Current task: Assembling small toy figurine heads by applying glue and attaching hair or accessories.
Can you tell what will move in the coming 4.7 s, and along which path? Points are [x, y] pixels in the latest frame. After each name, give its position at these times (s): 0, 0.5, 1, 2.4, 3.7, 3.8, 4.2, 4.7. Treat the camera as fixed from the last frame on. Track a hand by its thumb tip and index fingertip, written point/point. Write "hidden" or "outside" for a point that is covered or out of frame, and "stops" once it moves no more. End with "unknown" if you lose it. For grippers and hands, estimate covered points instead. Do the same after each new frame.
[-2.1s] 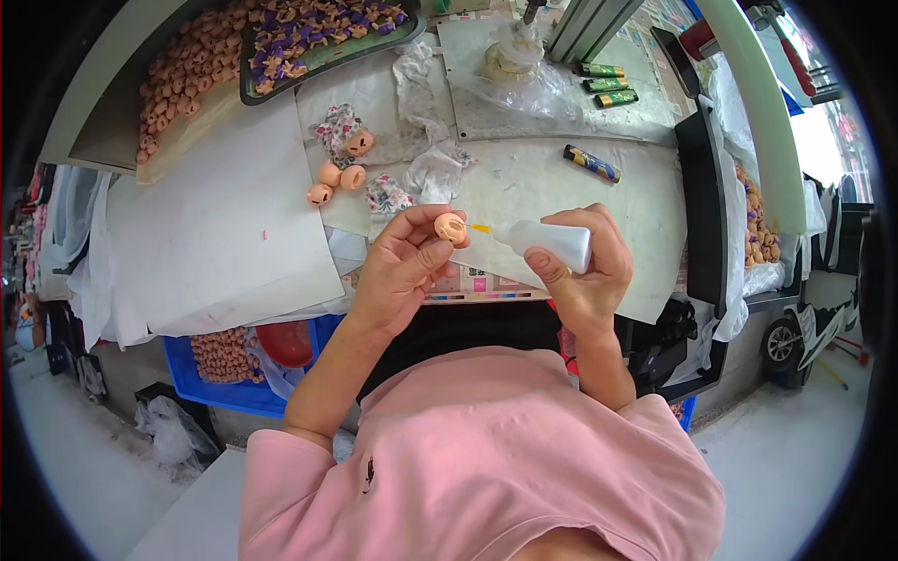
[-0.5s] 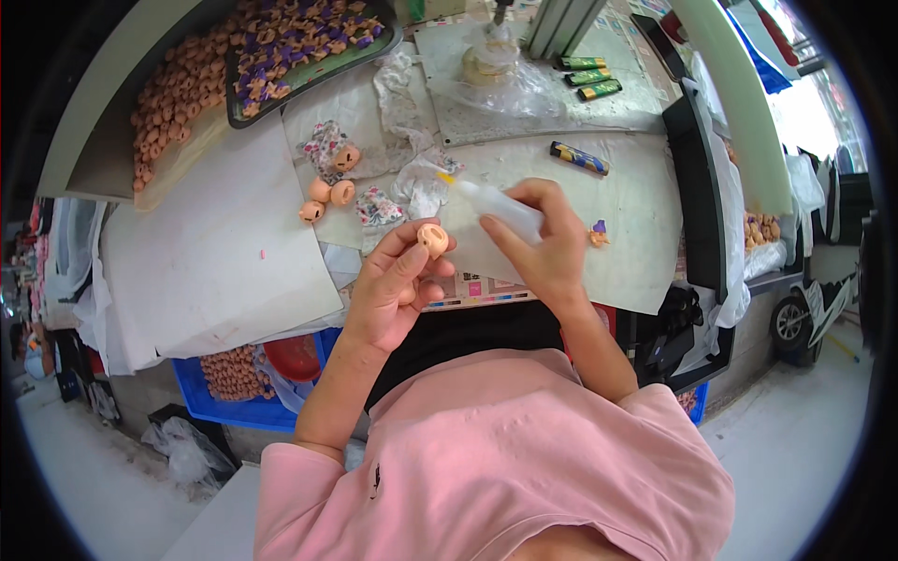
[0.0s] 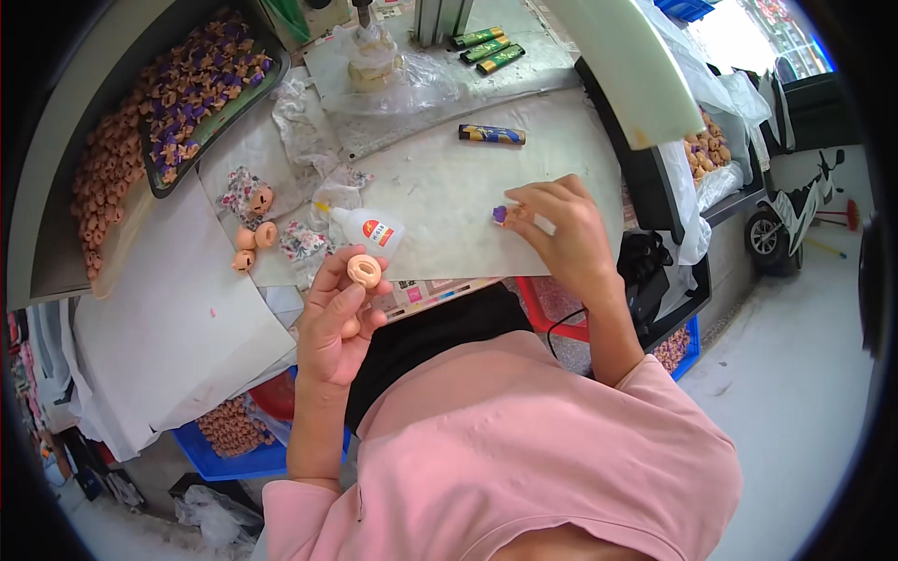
peach doll head: [363, 271] [393, 280] [396, 274] [401, 289] [355, 279] [337, 281] [305, 244] [335, 181]
purple and peach doll piece: [505, 216] [428, 262] [425, 258] [432, 280] [339, 256] [321, 260] [283, 225] [317, 161]
peach doll head: [349, 327] hidden hidden hidden [333, 339] [320, 342] [287, 310] [306, 248]
assembled peach and purple figurine: hidden hidden hidden hidden [347, 87] [347, 87] [376, 65] [476, 69]
left hand: [355, 288]/[356, 247] [389, 298]/[387, 256] [394, 289]/[391, 253] [395, 298]/[402, 267] [332, 286]/[353, 254] [319, 286]/[332, 253] [291, 250]/[297, 218] [329, 189]/[332, 161]
right hand: [521, 220]/[515, 196] [432, 271]/[422, 247] [421, 273]/[420, 238] [427, 293]/[431, 268] unknown

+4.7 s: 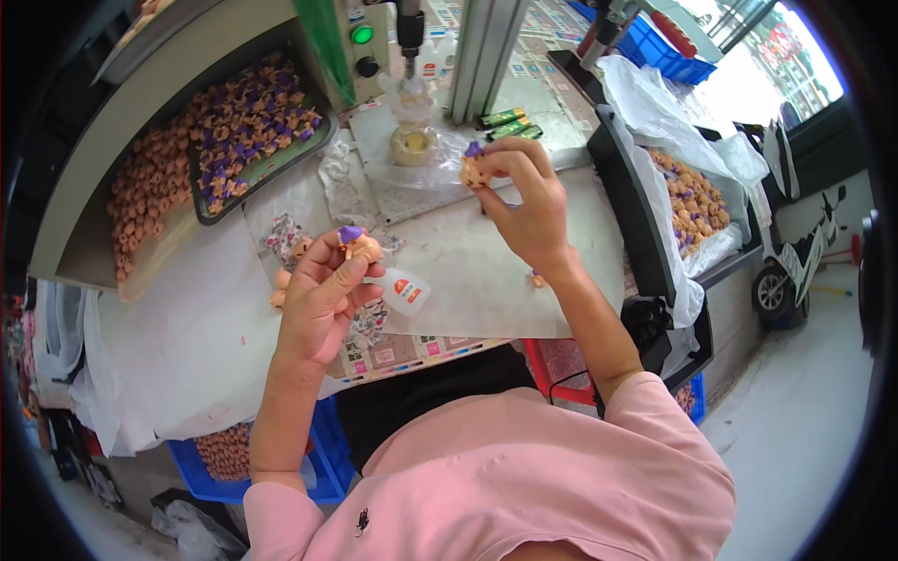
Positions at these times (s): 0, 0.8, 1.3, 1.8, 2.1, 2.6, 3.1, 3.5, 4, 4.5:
white glue bottle with yellow nozzle: [403, 290] [403, 290] [403, 290] [403, 290] [403, 290] [463, 290] [461, 321] [458, 320] [461, 329] [456, 330]
pale green press lever: hidden hidden hidden [514, 134] [549, 143] stops
peach doll head: [365, 252] [413, 138] [417, 143] hidden hidden hidden hidden hidden hidden hidden
purple and peach doll piece: [351, 236] [411, 126] [420, 131] hidden hidden hidden hidden hidden hidden hidden
peach doll head: [340, 303] hidden hidden hidden [314, 274] [348, 340] [369, 332] stops
assembled peach and purple figurine: [474, 167] [681, 220] hidden hidden hidden hidden hidden hidden hidden hidden
left hand: [361, 259]/[362, 235] [414, 146]/[401, 140] [426, 151]/[406, 138] [344, 171]/[346, 169] [300, 269]/[313, 237] [338, 352]/[339, 315] [360, 342]/[360, 311] [364, 342]/[362, 313] [373, 347]/[361, 317] [372, 347]/[361, 317]
right hand: [483, 186]/[487, 171] [682, 211]/[692, 197] outside [417, 129]/[419, 39] [386, 318]/[385, 273] [434, 324]/[439, 300] [413, 366]/[436, 321] [415, 356]/[436, 317] [422, 360]/[442, 322] [424, 353]/[444, 319]

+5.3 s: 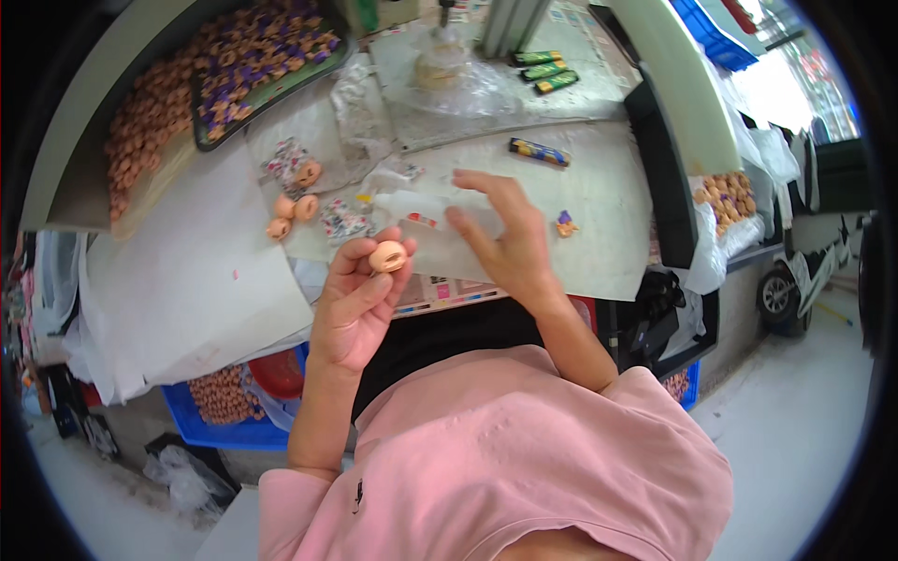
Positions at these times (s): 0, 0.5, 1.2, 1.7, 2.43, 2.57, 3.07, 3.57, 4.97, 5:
peach doll head: [387, 257] [422, 266] [439, 281] [432, 280] [421, 262] [404, 261] [395, 255] [396, 246] [443, 49] [440, 50]
purple and peach doll piece: [564, 223] [534, 221] [468, 271] [467, 271] [441, 240] [427, 240] [424, 213] [413, 204] [436, 46] [433, 47]
left hand: [385, 283]/[371, 242] [415, 286]/[409, 249] [437, 293]/[436, 261] [433, 293]/[430, 260] [415, 267]/[416, 249] [398, 269]/[401, 252] [381, 261]/[383, 239] [384, 255]/[393, 220] [451, 59]/[436, 52] [456, 59]/[438, 51]
right hand: [460, 209]/[468, 177] [535, 233]/[530, 214] [466, 277]/[472, 264] [458, 275]/[465, 266] [432, 239]/[434, 231] [415, 239]/[416, 226] [404, 226]/[407, 212] unknown

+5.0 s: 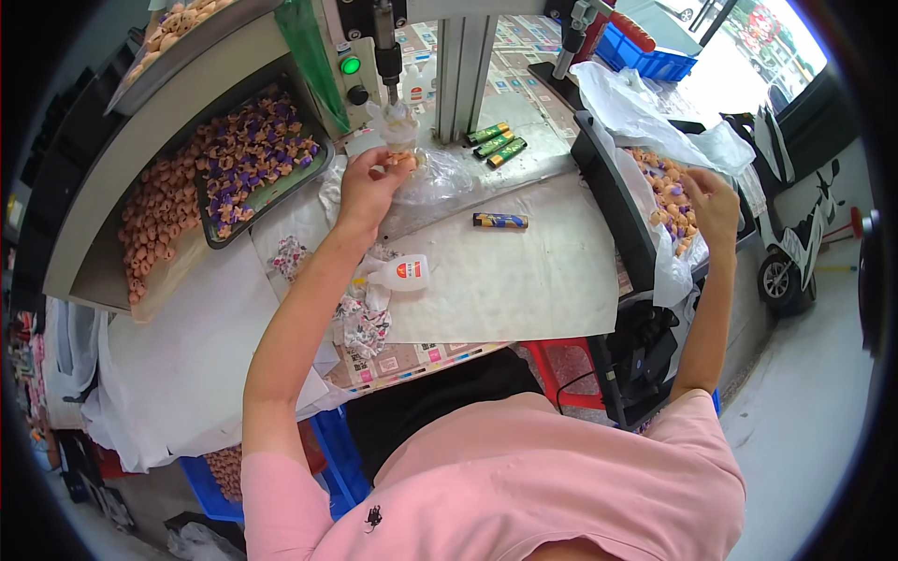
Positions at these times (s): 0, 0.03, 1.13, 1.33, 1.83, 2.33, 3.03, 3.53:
white glue bottle with yellow nozzle: [403, 272] [403, 272] [403, 272] [403, 272] [403, 287] [454, 289] [457, 315] [454, 314]
pale green press lever: hidden hidden [516, 115] [592, 93] stops
peach doll head: [291, 304] [291, 304] [291, 304] [291, 304] [295, 313] [332, 325] [386, 319] [388, 319]
peach doll head: [288, 321] [288, 321] [288, 321] [288, 321] [306, 334] [329, 348] [372, 338] [383, 346]
left hand: [410, 167]/[398, 161] [414, 165]/[400, 160] [309, 239]/[302, 214] [273, 310]/[265, 291] [298, 332]/[285, 308] [299, 329]/[317, 317] [363, 336]/[363, 312] [366, 337]/[368, 313]
right hand: [682, 179]/[687, 174] [679, 172]/[683, 166] [423, 194]/[446, 101] [420, 280]/[407, 257] [392, 312]/[390, 283] [411, 322]/[422, 296] [415, 350]/[433, 308] [417, 339]/[433, 304]

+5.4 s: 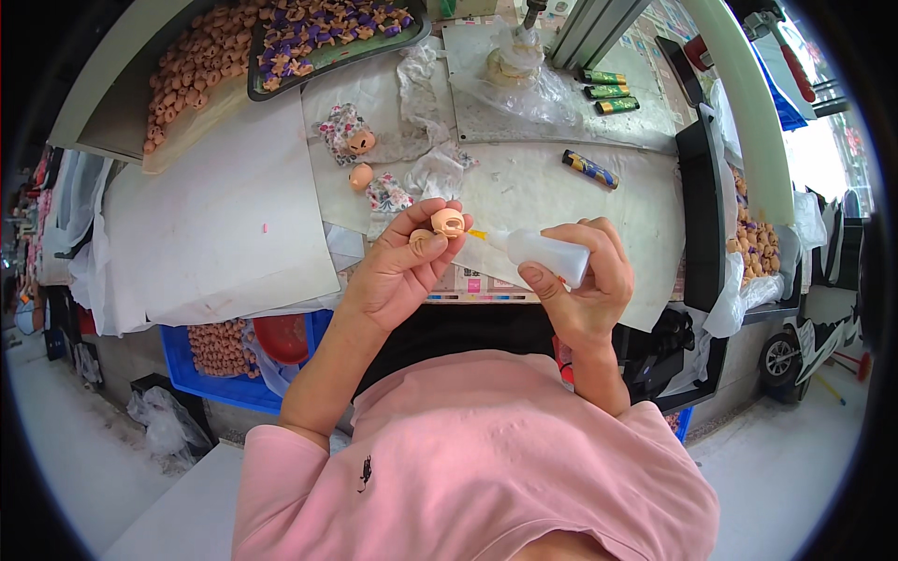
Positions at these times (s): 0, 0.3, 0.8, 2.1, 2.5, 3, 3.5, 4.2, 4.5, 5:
white glue bottle with yellow nozzle: [547, 255] [548, 256] [534, 214] [474, 180] stops
peach doll head: hidden hidden hidden hidden hidden hidden hidden [510, 53] [510, 53] [582, 66]
purple and peach doll piece: hidden hidden hidden hidden hidden hidden hidden [528, 45] [528, 45] [608, 76]
peach doll head: [448, 223] [446, 222] [440, 225] [303, 235] [335, 203] [394, 238] [396, 252] [420, 223] [359, 218] [421, 172]
peach doll head: [421, 240] [420, 239] [422, 254] [296, 273] [321, 247] [354, 258] [356, 273] hidden hidden hidden
purple and peach doll piece: hidden hidden hidden hidden [355, 172] [413, 234] [411, 251] [433, 203] [369, 201] [431, 148]
left hand: [438, 238]/[439, 203] [435, 240]/[438, 201] [425, 231]/[436, 204] [279, 236]/[312, 214] [316, 211]/[336, 184] [389, 253]/[393, 218] [399, 263]/[393, 237] [396, 220]/[431, 205] [342, 221]/[371, 199] [404, 167]/[435, 157]
right hand: [516, 268]/[550, 237] [519, 269]/[550, 238] [513, 223]/[538, 203] [311, 25]/[300, 9] [347, 182]/[346, 157] [416, 240]/[413, 208] [417, 243]/[411, 222] unknown

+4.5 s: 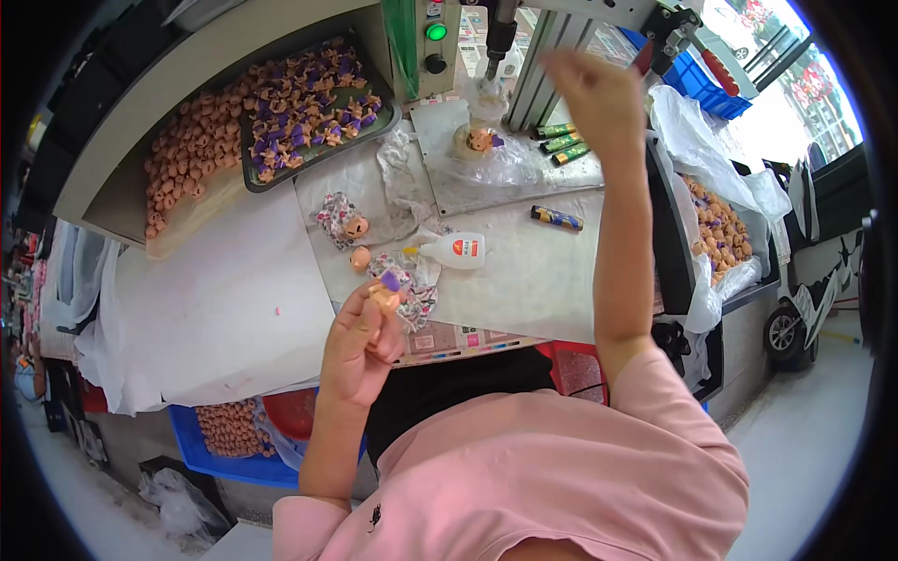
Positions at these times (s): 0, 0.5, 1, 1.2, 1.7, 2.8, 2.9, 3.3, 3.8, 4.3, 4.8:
white glue bottle with yellow nozzle: [459, 250] [459, 250] [459, 250] [459, 250] [459, 250] [467, 261] [473, 263] [529, 282] [518, 301] [528, 306] [523, 307]
peach doll head: [478, 140] [534, 143] hidden hidden hidden hidden hidden hidden hidden hidden hidden
purple and peach doll piece: [495, 140] [554, 150] hidden hidden hidden hidden hidden hidden hidden hidden hidden
peach doll head: [383, 297] [427, 258] [455, 166] [485, 134] [490, 139] hidden hidden hidden hidden hidden hidden
peach doll head: hidden hidden hidden hidden hidden [422, 265] [419, 275] [442, 295] [446, 294] stops
purple and peach doll piece: [389, 283] [431, 238] [451, 149] [483, 120] [492, 127] hidden hidden hidden hidden hidden hidden
left hand: [371, 301]/[389, 282] [415, 256]/[434, 244] [457, 162]/[459, 164] [493, 137]/[481, 135] [503, 146]/[488, 132] [403, 260]/[427, 244] [404, 278]/[420, 252] [434, 303]/[439, 275] [441, 301]/[446, 275] [442, 303]/[445, 278] [448, 304]/[448, 276]
right hand: [545, 70]/[548, 56] [539, 164]/[543, 144] [732, 224]/[739, 218] [727, 209]/[732, 199] outside [475, 275]/[477, 240] [480, 279]/[484, 246] [504, 307]/[523, 273] [490, 324]/[511, 289] [503, 324]/[522, 294] [501, 326]/[520, 295]

